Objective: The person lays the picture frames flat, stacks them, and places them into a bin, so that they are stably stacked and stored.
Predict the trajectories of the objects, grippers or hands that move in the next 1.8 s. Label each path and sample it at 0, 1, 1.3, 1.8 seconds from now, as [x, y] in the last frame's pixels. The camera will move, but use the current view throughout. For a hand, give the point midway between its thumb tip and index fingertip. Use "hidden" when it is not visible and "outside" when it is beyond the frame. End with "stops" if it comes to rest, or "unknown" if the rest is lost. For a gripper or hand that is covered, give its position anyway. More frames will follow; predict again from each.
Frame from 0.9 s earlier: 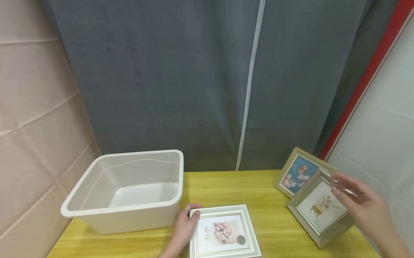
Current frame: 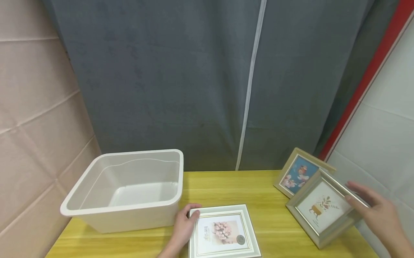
silver picture frame with deer print: [325, 207] [328, 212] [329, 219] [306, 220]
left hand: [200, 211] [204, 209] [204, 209] [203, 202]
right hand: [348, 189] [356, 196] [363, 204] [340, 202]

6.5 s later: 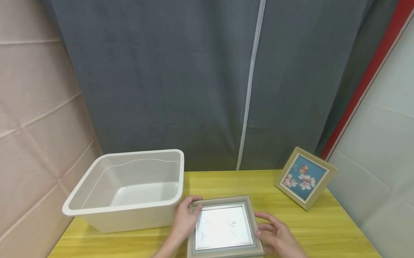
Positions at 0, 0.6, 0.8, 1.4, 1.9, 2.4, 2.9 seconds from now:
right hand: [256, 224] [257, 230] [256, 231] [257, 228] [264, 221] [281, 203] [299, 184]

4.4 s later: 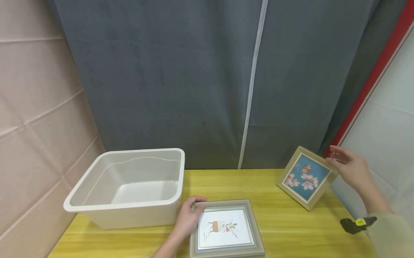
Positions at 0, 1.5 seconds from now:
right hand: [330, 154] [322, 159]

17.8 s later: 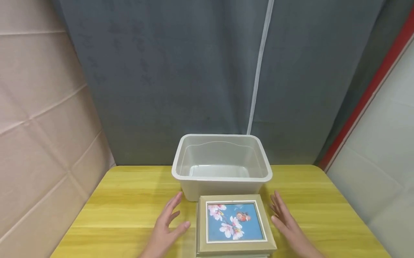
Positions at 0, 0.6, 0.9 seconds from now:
left hand: [185, 209] [203, 218] [203, 219]
right hand: [274, 205] [260, 214] [260, 215]

